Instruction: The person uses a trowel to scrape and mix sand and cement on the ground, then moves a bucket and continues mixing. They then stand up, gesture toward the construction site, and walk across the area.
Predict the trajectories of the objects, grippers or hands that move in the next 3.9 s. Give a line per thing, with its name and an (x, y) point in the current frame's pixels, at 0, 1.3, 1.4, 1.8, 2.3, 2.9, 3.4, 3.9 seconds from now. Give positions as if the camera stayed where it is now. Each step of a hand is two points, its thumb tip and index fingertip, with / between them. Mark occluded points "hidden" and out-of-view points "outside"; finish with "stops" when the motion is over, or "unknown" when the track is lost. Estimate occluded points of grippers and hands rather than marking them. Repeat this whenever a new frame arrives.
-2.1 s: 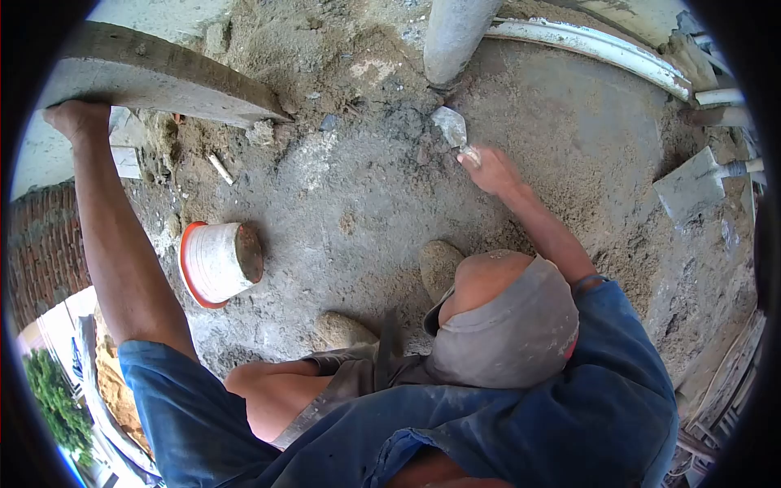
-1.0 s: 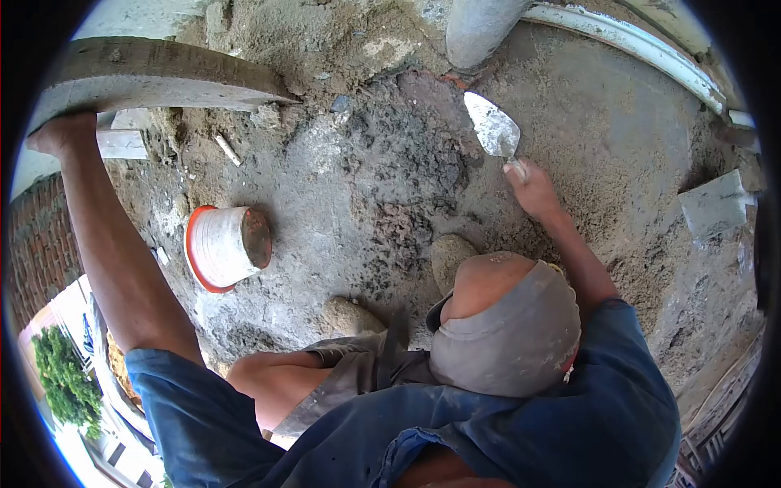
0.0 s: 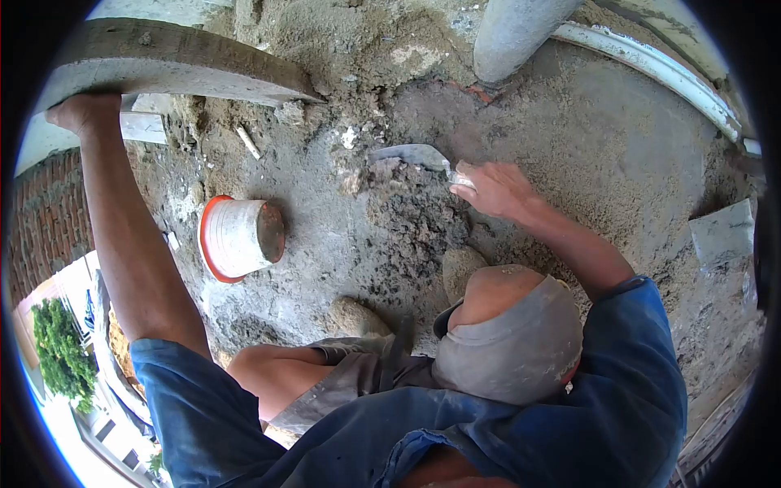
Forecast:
metal trowel with pale handle: (427, 160) (401, 127) (400, 177) (384, 39) (411, 12) (432, 60) (423, 50) (393, 39)
right hand: (462, 189)/(473, 176) (418, 148)/(429, 140) (428, 183)/(438, 170) (413, 57)/(413, 55) (445, 50)/(446, 40) (470, 107)/(472, 89) (461, 85)/(459, 77) (426, 61)/(426, 60)

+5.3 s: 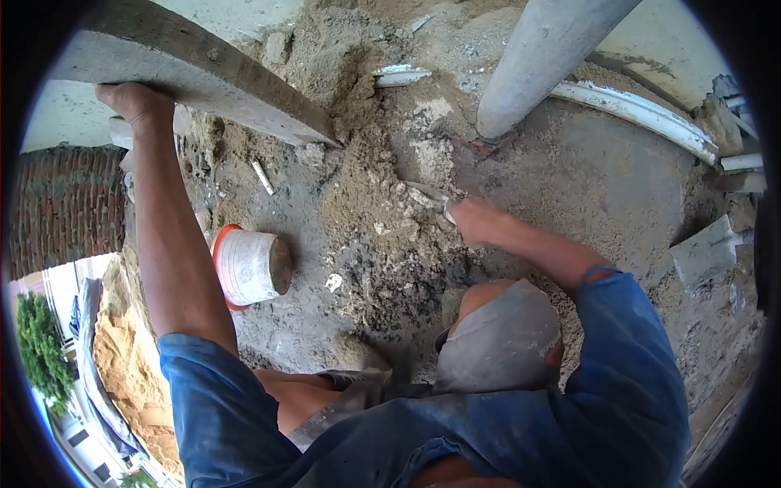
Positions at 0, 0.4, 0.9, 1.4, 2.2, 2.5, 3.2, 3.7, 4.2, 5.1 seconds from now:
metal trowel with pale handle: (431, 199) (472, 176) (449, 159) (418, 156) (360, 65) (399, 124) (414, 175) (420, 191) (432, 149) (432, 158)
left hand: (102, 67)/(121, 34) (104, 63)/(123, 31) (101, 65)/(121, 31) (105, 65)/(122, 32) (94, 86)/(114, 49) (99, 79)/(117, 48) (105, 68)/(125, 37) (109, 63)/(125, 35) (104, 57)/(122, 28) (108, 63)/(126, 32)
right hand: (470, 224)/(465, 216) (475, 206)/(479, 204) (471, 197)/(468, 193) (474, 182)/(463, 170) (402, 79)/(400, 78) (436, 133)/(432, 127) (470, 181)/(461, 176) (470, 223)/(462, 209) (417, 160)/(422, 169) (425, 184)/(434, 177)

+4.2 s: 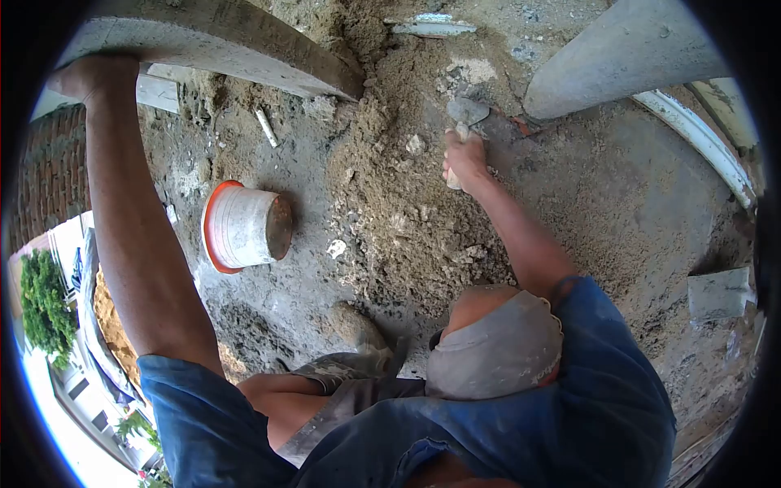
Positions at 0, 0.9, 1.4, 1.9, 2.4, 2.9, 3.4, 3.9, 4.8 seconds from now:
metal trowel with pale handle: (466, 117) (464, 127) (444, 109) (447, 100) (440, 166) (448, 179) (457, 193) (471, 144) (412, 129)
white bucket with orange rim: (246, 227) (246, 227) (246, 227) (246, 227) (246, 227) (246, 227) (246, 227) (233, 241) (220, 297)
right hand: (447, 127)/(451, 138) (453, 156)/(464, 149) (450, 136)/(451, 118) (471, 148)/(470, 133) (501, 183)/(482, 172) unknown

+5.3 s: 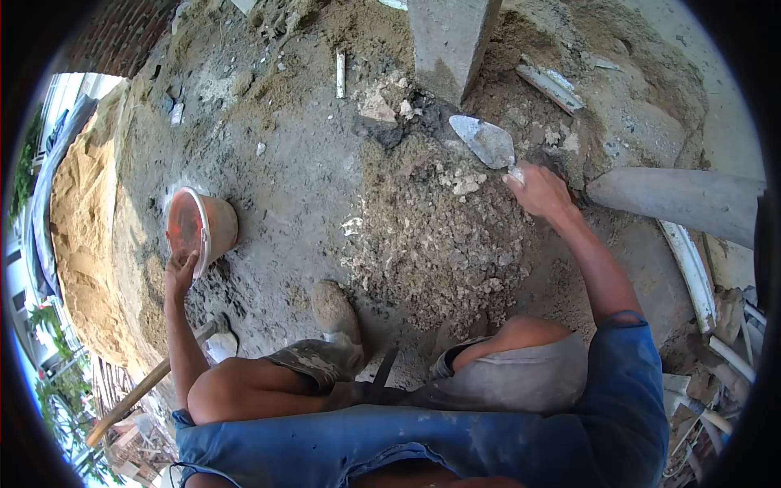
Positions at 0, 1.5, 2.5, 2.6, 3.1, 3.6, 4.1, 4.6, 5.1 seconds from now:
metal trowel with pale handle: (491, 145) (444, 139) (410, 107) (403, 115) (420, 174) (434, 123) (386, 115) (382, 168) (390, 175)
left hand: (196, 248)/(191, 246) (179, 236)/(180, 231) (171, 246)/(181, 244) (172, 247)/(184, 245) (163, 250)/(180, 248) (170, 251)/(185, 251) (159, 266)/(182, 264) (161, 256)/(186, 254) (162, 256)/(188, 253)
right hand: (502, 173)/(514, 170) (446, 155)/(458, 163) (446, 134)/(440, 124) (444, 138)/(431, 129) (494, 192)/(476, 186) (474, 158)/(469, 147) (415, 130)/(409, 127) (454, 164)/(437, 160) (438, 178)/(432, 177)

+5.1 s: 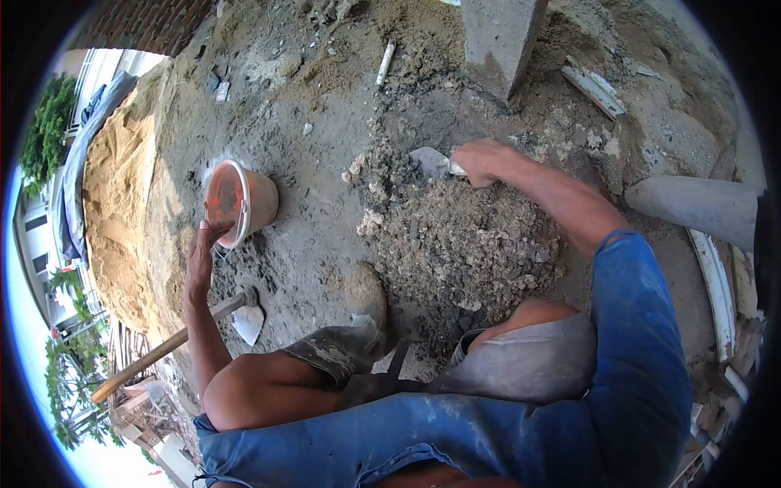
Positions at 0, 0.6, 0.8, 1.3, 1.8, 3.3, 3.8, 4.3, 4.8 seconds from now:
metal trowel with pale handle: (436, 162) (445, 108) (430, 128) (445, 106) (375, 133) (577, 224) (566, 61) (592, 82) hidden
left hand: (202, 219)/(228, 220) (205, 225)/(229, 229) (199, 224)/(224, 226) (202, 224)/(227, 227) (196, 240)/(221, 242) unknown
right hand: (483, 170)/(477, 168) (487, 133)/(480, 126) (472, 148)/(465, 143) (486, 132)/(476, 125) (430, 140)/(422, 140) (571, 294)/(573, 272) (595, 106)/(589, 94) (629, 112)/(625, 100) (561, 60)/(554, 46)

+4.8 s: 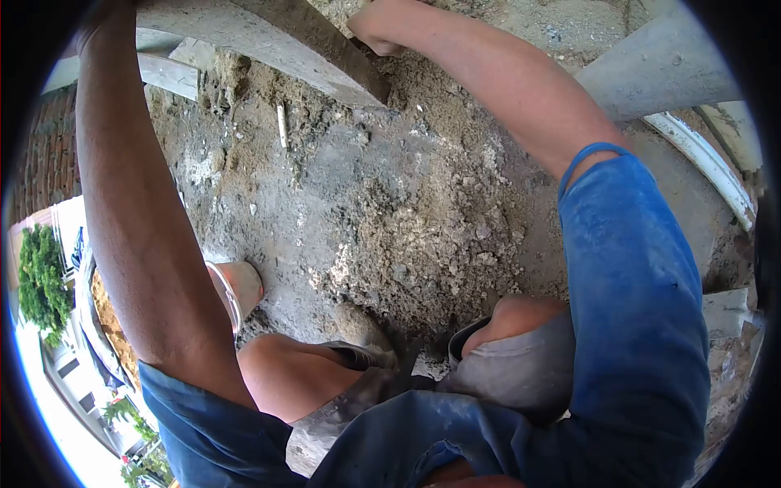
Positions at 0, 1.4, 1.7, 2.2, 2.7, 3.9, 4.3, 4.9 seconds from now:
metal trowel with pale handle: hidden (396, 30) (424, 60) (410, 72) (446, 107) (493, 192) (502, 176) (439, 94)
right hand: (390, 43)/(380, 33) (435, 27)/(433, 21) (463, 54)/(449, 47) (459, 89)/(456, 85) (473, 153)/(474, 141) (538, 227)/(539, 201) (515, 210)/(513, 210) (436, 104)/(442, 106)

